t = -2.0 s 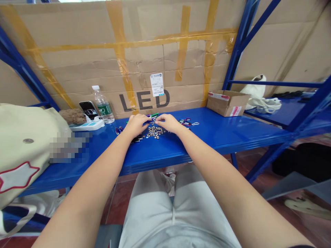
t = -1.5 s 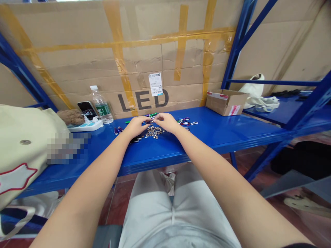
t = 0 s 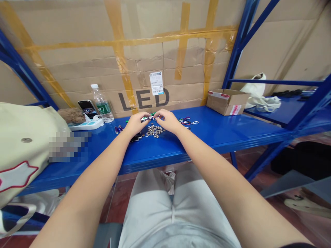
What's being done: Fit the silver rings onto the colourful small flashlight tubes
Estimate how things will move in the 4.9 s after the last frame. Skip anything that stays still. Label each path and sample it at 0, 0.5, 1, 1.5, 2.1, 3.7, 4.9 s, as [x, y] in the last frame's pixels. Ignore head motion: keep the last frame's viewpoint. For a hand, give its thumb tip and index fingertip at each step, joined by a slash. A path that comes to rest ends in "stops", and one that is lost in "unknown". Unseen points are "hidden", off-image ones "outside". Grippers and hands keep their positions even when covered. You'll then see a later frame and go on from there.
small blue flashlight tube: [152, 118] [164, 116] stops
left hand: [149, 120]/[151, 117] [148, 123]/[150, 121] [149, 124]/[151, 122] stops
right hand: [157, 119]/[153, 119] [157, 131]/[156, 132] unknown

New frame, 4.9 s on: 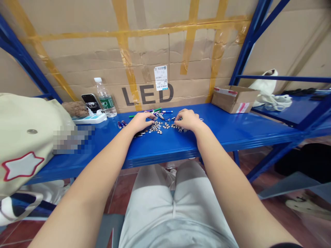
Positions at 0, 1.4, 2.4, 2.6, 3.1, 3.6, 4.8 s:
small purple and silver flashlight tube: hidden [159, 120] [160, 117] [161, 115] [162, 114] [151, 112] [159, 115]
left hand: [153, 122]/[156, 119] [160, 121]/[161, 120] [163, 118]/[163, 116] [163, 116]/[163, 115] [163, 115]/[163, 114] [153, 111]/[155, 109] [160, 115]/[155, 121]
right hand: [174, 123]/[175, 124] [165, 121]/[164, 123] [164, 114]/[166, 120] [164, 111]/[165, 117] [168, 107]/[169, 118] [183, 115]/[182, 115] [162, 121]/[163, 118]

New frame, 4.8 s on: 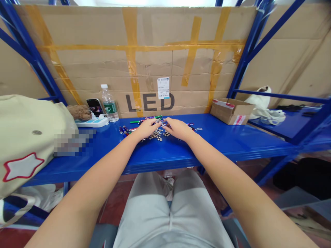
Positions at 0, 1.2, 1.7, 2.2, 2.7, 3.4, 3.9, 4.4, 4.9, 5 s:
left hand: [161, 123]/[157, 128] [162, 127]/[161, 125] [147, 119]/[148, 116] [156, 129]/[154, 130] [155, 131]/[155, 131] [158, 130]/[159, 131] [157, 131]/[159, 129] [157, 131]/[159, 129] [159, 116]/[163, 117] [159, 108]/[165, 110]
right hand: [163, 128]/[164, 125] [164, 127]/[166, 125] [169, 131]/[168, 126] [165, 128]/[164, 129] [167, 129]/[166, 131] [165, 131]/[164, 132] [166, 132]/[164, 132] [163, 130]/[163, 130] [160, 130]/[156, 112] [159, 130]/[156, 108]

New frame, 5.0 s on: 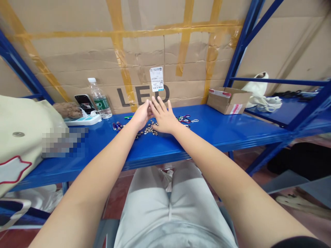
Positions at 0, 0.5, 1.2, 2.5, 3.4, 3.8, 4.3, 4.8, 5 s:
left hand: [153, 101]/[159, 103] [162, 108]/[163, 96] [151, 126]/[154, 125] [149, 129]/[150, 128] [152, 123]/[153, 123] stops
right hand: [154, 124]/[149, 101] [156, 124]/[153, 102] [159, 123]/[155, 121] [162, 125]/[160, 125] [160, 124]/[159, 125] [160, 122]/[158, 124] [159, 124]/[155, 125] [160, 125]/[161, 124] [160, 125]/[160, 124]

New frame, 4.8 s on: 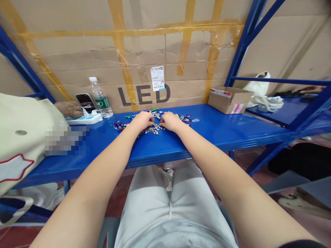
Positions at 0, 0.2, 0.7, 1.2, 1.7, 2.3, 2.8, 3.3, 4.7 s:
right hand: [160, 124]/[161, 124] [160, 124]/[161, 123] [158, 122]/[158, 123] [158, 124]/[154, 124] [155, 124]/[155, 124] [159, 125]/[159, 124] unknown

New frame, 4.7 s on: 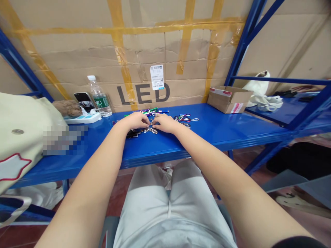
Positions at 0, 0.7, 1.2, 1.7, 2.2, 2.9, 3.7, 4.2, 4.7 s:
left hand: [147, 126]/[150, 126] [148, 129]/[149, 130] [148, 129]/[150, 129] [148, 127]/[149, 127] [148, 126]/[148, 125] [145, 132]/[147, 130] [146, 131]/[144, 129] [150, 128]/[148, 126] [147, 127]/[148, 127]

